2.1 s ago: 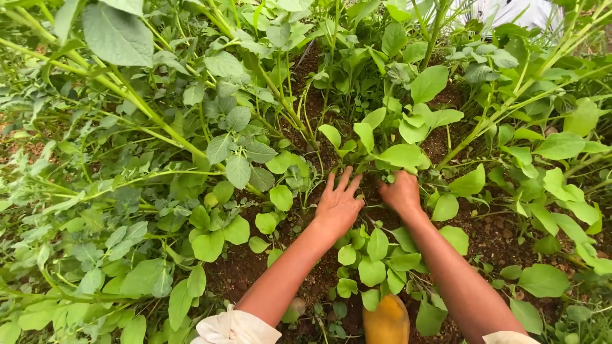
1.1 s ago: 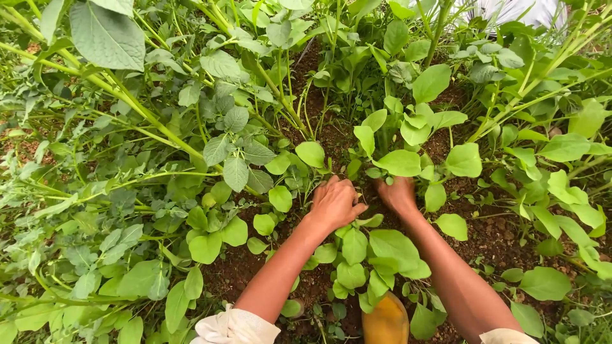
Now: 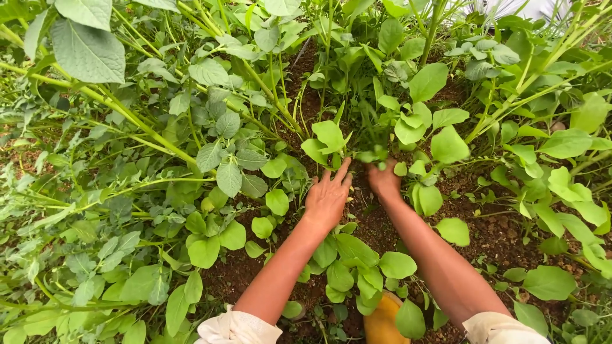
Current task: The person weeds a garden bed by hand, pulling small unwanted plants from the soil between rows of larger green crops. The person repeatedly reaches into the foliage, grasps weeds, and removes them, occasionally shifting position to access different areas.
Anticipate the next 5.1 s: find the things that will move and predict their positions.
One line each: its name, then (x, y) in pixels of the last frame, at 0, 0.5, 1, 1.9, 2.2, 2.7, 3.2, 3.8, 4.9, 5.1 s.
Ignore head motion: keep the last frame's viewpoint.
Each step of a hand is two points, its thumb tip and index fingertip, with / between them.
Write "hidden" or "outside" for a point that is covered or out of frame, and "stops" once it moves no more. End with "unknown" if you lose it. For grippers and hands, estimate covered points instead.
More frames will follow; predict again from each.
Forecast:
bunch of grassy green weeds: (374, 149) (372, 146) (382, 141) (381, 138) (366, 141) (376, 141) (352, 149) (381, 138) (373, 144) (372, 152)
left hand: (332, 201)/(348, 178) (325, 200)/(342, 178) (321, 200)/(341, 177) (323, 201)/(341, 178) (325, 201)/(340, 180) (321, 200)/(339, 178) (322, 203)/(338, 179) (354, 191)/(365, 180) (340, 168)/(343, 146) (342, 167)/(343, 145)
right hand: (361, 170)/(373, 167) (359, 170)/(376, 166) (371, 152)/(389, 156) (364, 157)/(381, 144) (360, 163)/(372, 149) (362, 154)/(367, 155) (356, 155)/(363, 154) (379, 167)/(388, 163) (378, 166)/(384, 155) (384, 169)/(387, 155)

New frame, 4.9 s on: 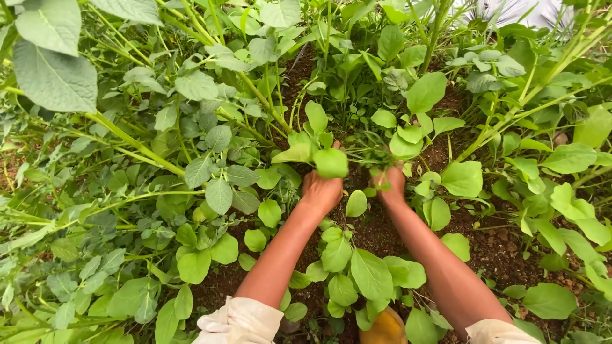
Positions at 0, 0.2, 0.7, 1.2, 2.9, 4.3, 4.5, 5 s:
bunch of grassy green weeds: (372, 153) (371, 161) (367, 153) (364, 154) (365, 144) (380, 133) (384, 132) (354, 130)
right hand: (377, 176)/(382, 164) (382, 178)/(386, 164) (390, 168)/(384, 163) (384, 158)/(373, 158) (376, 166)/(379, 145) (394, 141)/(393, 143) (382, 132)/(378, 130) (355, 143)/(362, 135)

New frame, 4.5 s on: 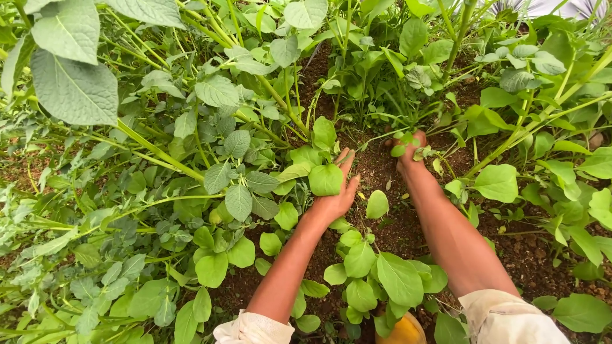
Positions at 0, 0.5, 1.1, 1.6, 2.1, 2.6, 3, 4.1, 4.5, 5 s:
bunch of grassy green weeds: (405, 129) (373, 127) (368, 133) (380, 131) (361, 134) (362, 139) (409, 134) (407, 139) (400, 139) (375, 123)
left hand: (354, 182)/(351, 153) (355, 182)/(352, 154) (353, 181)/(350, 152) (351, 182)/(349, 153) (352, 182)/(349, 154) (355, 183)/(351, 159) (361, 177)/(358, 152) (366, 147)/(373, 142) (367, 141)/(367, 115) (355, 138)/(349, 109)
right hand: (404, 129)/(400, 127) (374, 140)/(382, 132) (368, 149)/(380, 139) (381, 146)/(389, 140) (365, 148)/(368, 138) (372, 160)/(370, 139) (390, 134)/(403, 138) (387, 135)/(386, 143) (409, 146)/(401, 144) (373, 142)/(381, 133)

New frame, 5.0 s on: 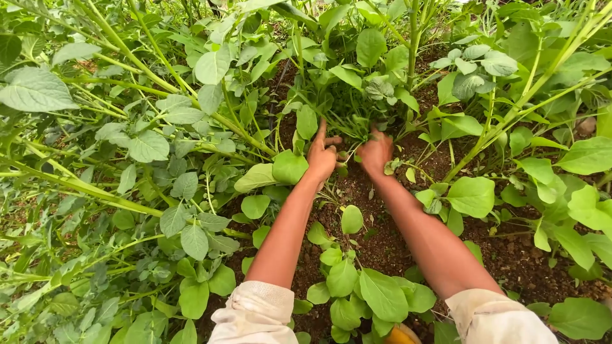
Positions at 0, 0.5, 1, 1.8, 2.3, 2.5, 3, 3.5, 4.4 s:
bunch of grassy green weeds: (358, 127) (372, 119) (341, 117) (371, 112) (338, 116) (337, 117) (355, 126) (377, 156) (471, 324)
left hand: (329, 149)/(320, 121) (325, 154)/(318, 124) (327, 153)/(321, 124) (326, 154)/(320, 123) (331, 153)/(316, 123) (330, 155)/(315, 129) (331, 158)/(320, 122) (337, 191)/(339, 159) outside
right hand: (357, 146)/(365, 136) (369, 134)/(367, 130) (355, 143)/(354, 121) (356, 141)/(357, 125) (345, 140)/(348, 129) (346, 143)/(345, 134) (358, 146)/(362, 138) (369, 170)/(377, 169) (408, 313)/(411, 331)

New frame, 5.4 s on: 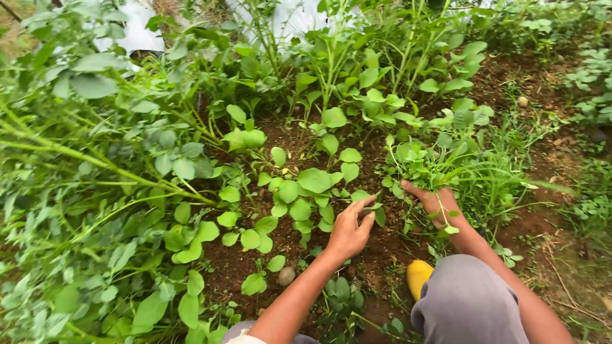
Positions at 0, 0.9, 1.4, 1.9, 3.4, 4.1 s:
bunch of grassy green weeds: (428, 168) (513, 163) (490, 186) (489, 177) (480, 188) (480, 188)
left hand: (369, 212)/(374, 193) (472, 191)/(475, 183) (498, 205)/(486, 193) (488, 209)/(497, 195) (285, 206)/(284, 208) (286, 222)/(286, 221)
right hand: (406, 188)/(414, 206) (479, 178)/(487, 199) (483, 208)/(490, 215) (482, 209)/(485, 213) (316, 175)/(320, 173) (287, 216)/(293, 211)

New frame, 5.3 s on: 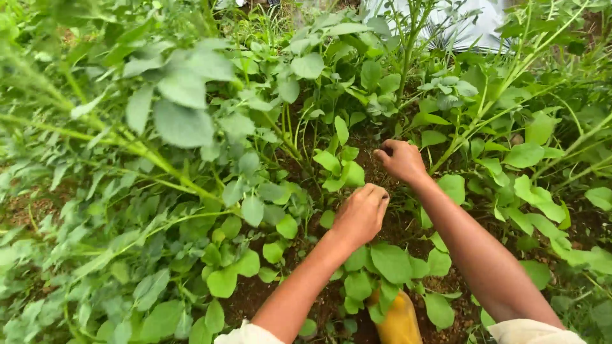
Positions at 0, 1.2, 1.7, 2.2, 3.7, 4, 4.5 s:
left hand: (384, 200)/(385, 198) (328, 148)/(330, 131) stops
right hand: (373, 156)/(375, 154) (384, 115)/(389, 108) (356, 139)/(358, 133) (356, 133)/(357, 131) (348, 128)/(349, 124) (344, 126)/(348, 122) (349, 126)/(353, 120)

